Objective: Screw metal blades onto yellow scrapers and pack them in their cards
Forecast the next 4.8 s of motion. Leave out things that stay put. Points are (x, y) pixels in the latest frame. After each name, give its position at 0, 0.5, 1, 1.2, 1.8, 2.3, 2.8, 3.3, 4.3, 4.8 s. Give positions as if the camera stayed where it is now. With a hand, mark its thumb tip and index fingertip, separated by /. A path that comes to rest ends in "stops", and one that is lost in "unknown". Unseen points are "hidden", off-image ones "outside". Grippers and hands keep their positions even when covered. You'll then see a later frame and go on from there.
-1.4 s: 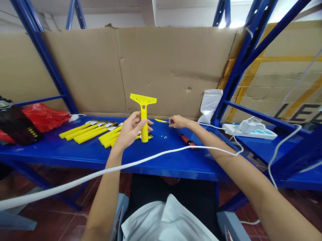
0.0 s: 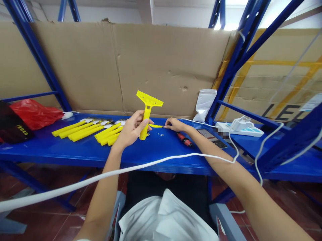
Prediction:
yellow scraper body: (147, 112) (148, 113) (148, 113) (148, 114) (147, 116) (147, 118) (147, 122) (148, 122) (147, 123) (151, 124)
metal scraper blade: (165, 126) (163, 124) (170, 105) (173, 104) (175, 100) (170, 104) (159, 113) (158, 114) (157, 116) (165, 117)
left hand: (150, 120)/(150, 115) (150, 121)/(150, 115) (150, 120)/(149, 115) (150, 121)/(150, 115) (147, 119)/(149, 114) (147, 120)/(150, 115) (147, 122)/(149, 120) (147, 123)/(149, 122) (147, 123)/(149, 123) (152, 125)/(154, 123)
right hand: (165, 127)/(165, 127) (166, 124)/(165, 123) (171, 108)/(171, 108) (173, 105)/(171, 105) (174, 101)/(175, 104) (169, 103)/(171, 107) (157, 111)/(163, 116) (156, 111)/(161, 117) (156, 115)/(160, 121) unknown

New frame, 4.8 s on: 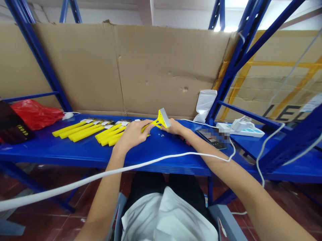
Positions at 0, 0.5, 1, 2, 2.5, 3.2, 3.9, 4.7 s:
metal scraper blade: (166, 117) (166, 118) (165, 119) (163, 119) (161, 119) (163, 139) (163, 139) (157, 129)
yellow clamp plate: (161, 127) (166, 117) (170, 107) (171, 108) (166, 114) (162, 116) (162, 117) (164, 114)
left hand: (153, 125)/(155, 123) (153, 125)/(155, 124) (152, 126)/(154, 124) (151, 126)/(152, 126) (150, 125)/(151, 125) (149, 125)/(149, 125) (146, 124)/(146, 125) (147, 124)/(146, 126)

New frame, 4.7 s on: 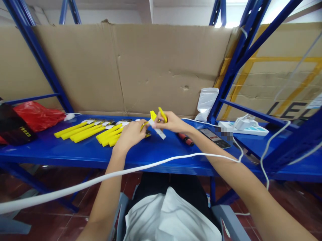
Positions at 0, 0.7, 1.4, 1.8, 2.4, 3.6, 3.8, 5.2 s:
yellow scraper body: (147, 124) (151, 125) (146, 130) (143, 134) (142, 135) (140, 133) stops
metal scraper blade: (157, 129) (162, 116) (158, 121) (157, 124) (155, 128) (151, 121) (150, 122) (151, 118)
yellow clamp plate: (163, 114) (172, 109) (169, 110) (169, 111) (165, 114) (158, 113) (155, 117) (149, 120)
left hand: (147, 124)/(147, 126) (151, 126)/(155, 123) (156, 125)/(149, 131) (158, 126)/(155, 129) (159, 128)/(154, 131) (155, 122)/(150, 126) stops
right hand: (152, 128)/(164, 122) (157, 113)/(171, 113) (155, 116)/(168, 115) (152, 119)/(168, 117) (150, 121)/(165, 120) (155, 113)/(158, 117) (152, 118)/(156, 122) (151, 123)/(151, 121)

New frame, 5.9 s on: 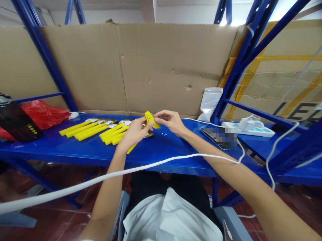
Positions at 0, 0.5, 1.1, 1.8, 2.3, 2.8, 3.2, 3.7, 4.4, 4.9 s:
yellow scraper body: (143, 131) (143, 132) (143, 133) (144, 134) (144, 134) (144, 134) (144, 134) (144, 134) (147, 132) (146, 125)
metal scraper blade: (155, 119) (156, 120) (158, 122) (159, 121) (158, 122) (158, 122) (159, 122) (159, 122) (161, 120) (156, 112)
yellow clamp plate: (152, 120) (153, 121) (154, 122) (156, 123) (156, 124) (156, 124) (156, 124) (156, 124) (159, 122) (153, 115)
left hand: (157, 123)/(155, 124) (158, 123)/(155, 125) (161, 123)/(157, 127) (162, 127)/(157, 130) (162, 125)/(158, 129) (161, 126)/(157, 130) (162, 128)/(157, 130) (161, 127)/(157, 131) (161, 129)/(155, 135) (157, 121)/(150, 130)
right hand: (154, 120)/(154, 117) (155, 121)/(156, 117) (155, 120)/(154, 119) (156, 119)/(156, 119) (155, 118)/(155, 119) (155, 118)/(154, 118) (155, 120)/(155, 120) (155, 119)/(154, 121) (157, 118)/(158, 119) (160, 110)/(159, 116)

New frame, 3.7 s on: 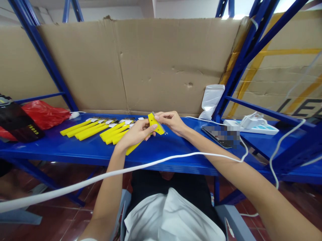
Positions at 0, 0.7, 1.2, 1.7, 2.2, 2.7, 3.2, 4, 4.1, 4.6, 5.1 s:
yellow scraper body: (144, 133) (147, 131) (146, 124) (140, 119) (141, 120) stops
metal scraper blade: (159, 121) (162, 119) (156, 111) (146, 103) (147, 103) (149, 104) stops
yellow clamp plate: (156, 123) (159, 121) (153, 114) (144, 107) (145, 107) stops
left hand: (161, 126)/(157, 130) (161, 128)/(155, 134) (157, 120)/(150, 129) (149, 110)/(147, 119) (151, 111)/(147, 120) stops
right hand: (155, 118)/(154, 120) (157, 117)/(158, 118) (160, 109)/(159, 115) (165, 137)/(165, 132) (165, 136)/(166, 134) (165, 136)/(166, 133) (166, 135)/(167, 134) (171, 109)/(174, 108) (172, 110)/(174, 108) (169, 113)/(171, 110) (164, 136)/(166, 131)

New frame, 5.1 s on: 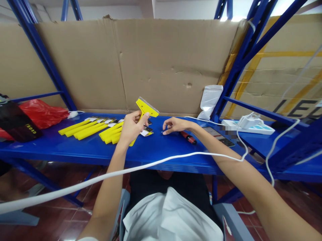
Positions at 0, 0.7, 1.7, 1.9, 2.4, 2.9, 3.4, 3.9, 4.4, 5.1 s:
yellow scraper body: (141, 120) (142, 120) (142, 121) (143, 121) (143, 121) (143, 123) (145, 133) stops
metal scraper blade: (149, 104) (150, 105) (151, 106) (152, 106) (152, 107) (153, 108) (159, 125) stops
yellow clamp plate: (147, 108) (147, 109) (149, 110) (149, 110) (149, 110) (150, 112) (156, 125) stops
small silver screws: (163, 133) (163, 132) (161, 132) (162, 132) (162, 132) (163, 113) (163, 111) (157, 118) hidden hidden
left hand: (152, 112)/(148, 121) (152, 113)/(147, 123) (153, 115)/(149, 124) (153, 115)/(148, 124) (153, 115)/(149, 124) (154, 116)/(149, 125) (157, 129)/(152, 137) stops
right hand: (163, 135)/(165, 130) (161, 132)/(164, 132) (162, 133)/(160, 133) (162, 133)/(161, 133) (162, 132)/(162, 133) (163, 112)/(164, 113) (161, 110)/(165, 111) (155, 119)/(158, 119) (176, 103)/(174, 105) unknown

